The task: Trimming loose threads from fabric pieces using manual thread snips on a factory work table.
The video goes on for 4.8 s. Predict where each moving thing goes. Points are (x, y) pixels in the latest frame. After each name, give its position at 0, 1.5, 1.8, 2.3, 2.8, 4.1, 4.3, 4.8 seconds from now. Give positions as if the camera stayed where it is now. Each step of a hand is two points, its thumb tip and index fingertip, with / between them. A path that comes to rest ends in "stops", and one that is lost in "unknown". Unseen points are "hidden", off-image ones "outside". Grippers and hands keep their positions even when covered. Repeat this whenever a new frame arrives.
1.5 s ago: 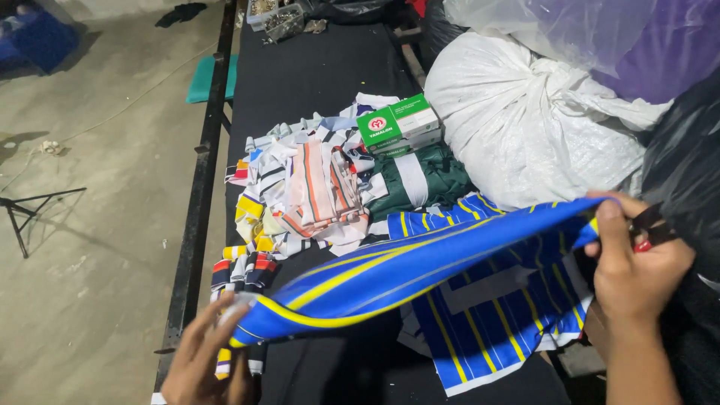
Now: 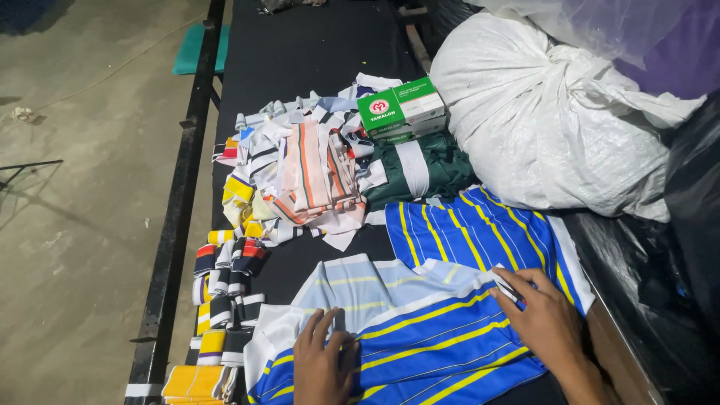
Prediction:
blue and yellow striped jersey piece with pale reverse side: (399, 335) (381, 337) (383, 337) (387, 340) stops
thread snips: (509, 291) (438, 308) (429, 304) (435, 315) (439, 318) (443, 326) stops
left hand: (356, 345)/(352, 342) (394, 309)/(386, 310) (400, 313)/(401, 299) (411, 325)/(411, 313) (417, 326)/(414, 310) (423, 337)/(425, 326) (425, 339)/(428, 327) (428, 342)/(431, 328)
right hand: (497, 296)/(498, 270) (422, 319)/(415, 306) (432, 309)/(415, 310) (435, 321)/(421, 316) (434, 321)/(422, 319) (439, 333)/(429, 333) stops

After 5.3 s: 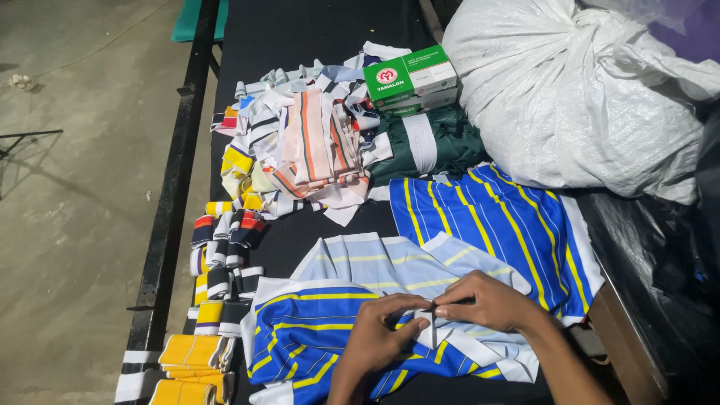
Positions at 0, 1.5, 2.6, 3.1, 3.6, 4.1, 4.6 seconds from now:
right hand: (436, 314)/(425, 315) (436, 311)/(452, 324) (439, 312)/(436, 320) (436, 314)/(451, 326) (436, 312)/(459, 324) stops

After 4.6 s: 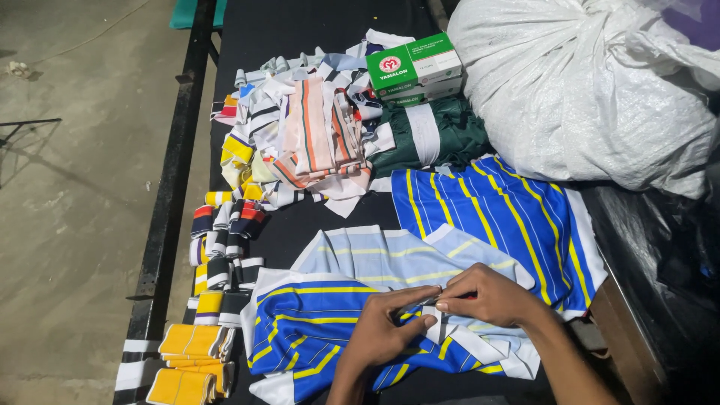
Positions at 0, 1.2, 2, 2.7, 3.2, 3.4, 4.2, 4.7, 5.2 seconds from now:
thread snips: (449, 297) (449, 275) (469, 260) (449, 272) (449, 268) (450, 267) (452, 282) (441, 285) (435, 289)
left hand: (433, 319)/(439, 289) (419, 312)/(431, 273) (375, 279)/(378, 284) (387, 286)/(404, 283) (397, 294)/(416, 291) (393, 295)/(417, 287) (409, 291)/(409, 277) (407, 291)/(403, 284) (411, 291)/(408, 287)
right hand: (436, 306)/(459, 317) (426, 291)/(431, 291) (442, 278)/(452, 275) (426, 291)/(428, 282) (423, 283)/(423, 272) (425, 282)/(425, 272) (433, 286)/(423, 282) (438, 285)/(430, 303) (439, 292)/(430, 304)

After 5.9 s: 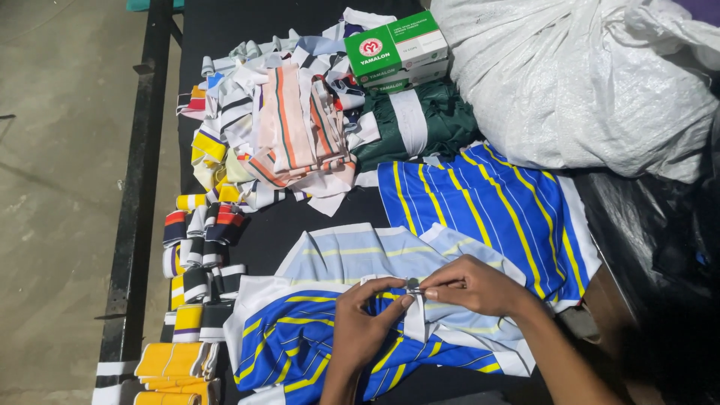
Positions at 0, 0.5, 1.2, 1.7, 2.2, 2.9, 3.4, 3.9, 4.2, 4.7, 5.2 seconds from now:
left hand: (409, 298)/(405, 282) (405, 296)/(404, 282) (407, 297)/(405, 281) (407, 296)/(404, 281) (407, 296)/(406, 281) (398, 290)/(402, 280) (397, 288)/(399, 280) (396, 287)/(397, 275) (397, 288)/(397, 274) (398, 289)/(398, 277) (403, 290)/(400, 274)

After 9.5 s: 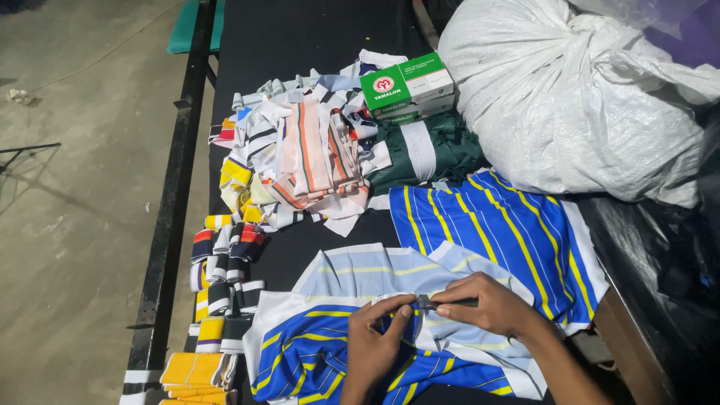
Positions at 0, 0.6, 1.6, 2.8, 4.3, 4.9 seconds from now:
left hand: (408, 307)/(415, 297) (413, 315)/(422, 306) (413, 316)/(423, 315) (418, 314)/(420, 306) (422, 320)/(430, 309) (422, 321)/(429, 310)

